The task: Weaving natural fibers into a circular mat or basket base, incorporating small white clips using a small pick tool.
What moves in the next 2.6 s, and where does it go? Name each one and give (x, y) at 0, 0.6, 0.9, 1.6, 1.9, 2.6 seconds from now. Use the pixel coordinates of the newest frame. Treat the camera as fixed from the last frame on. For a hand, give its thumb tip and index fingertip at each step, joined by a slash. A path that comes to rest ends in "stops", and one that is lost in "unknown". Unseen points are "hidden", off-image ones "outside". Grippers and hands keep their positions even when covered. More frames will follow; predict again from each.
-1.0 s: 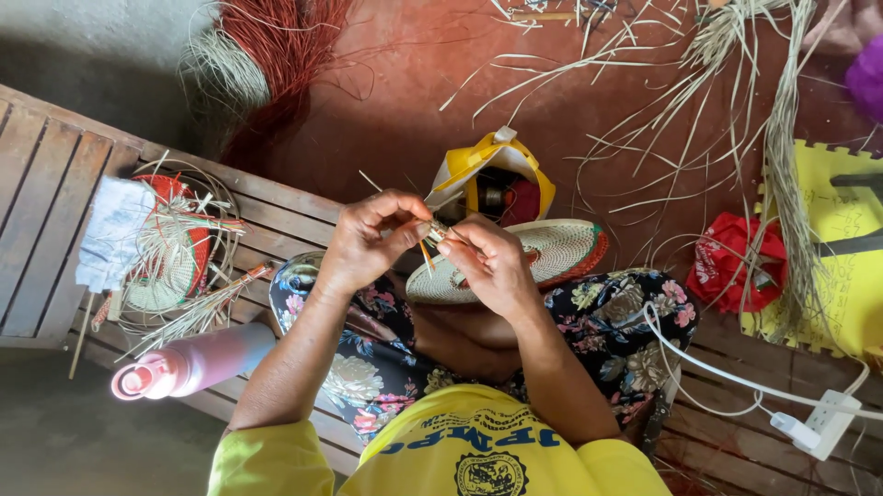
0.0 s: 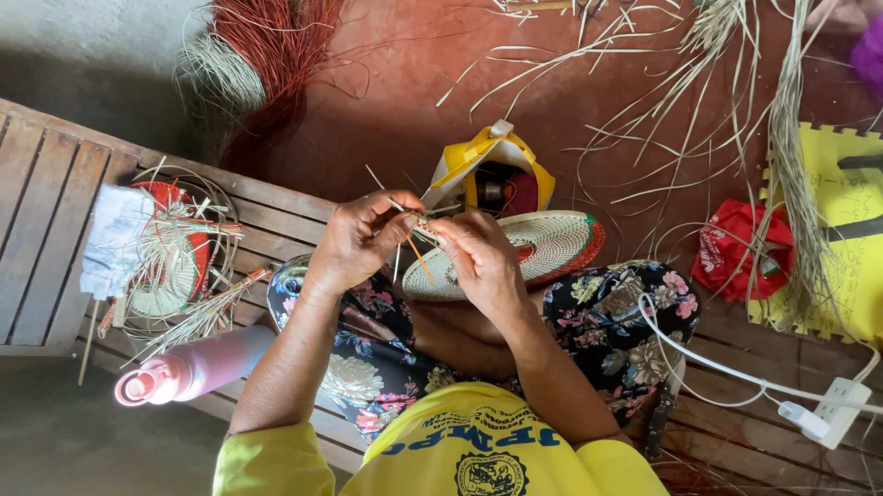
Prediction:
left hand: (414, 219)/(417, 207) (414, 216)/(419, 205) (413, 219)/(419, 209) (412, 219)/(417, 209) (413, 215)/(421, 208) (407, 235)/(422, 222)

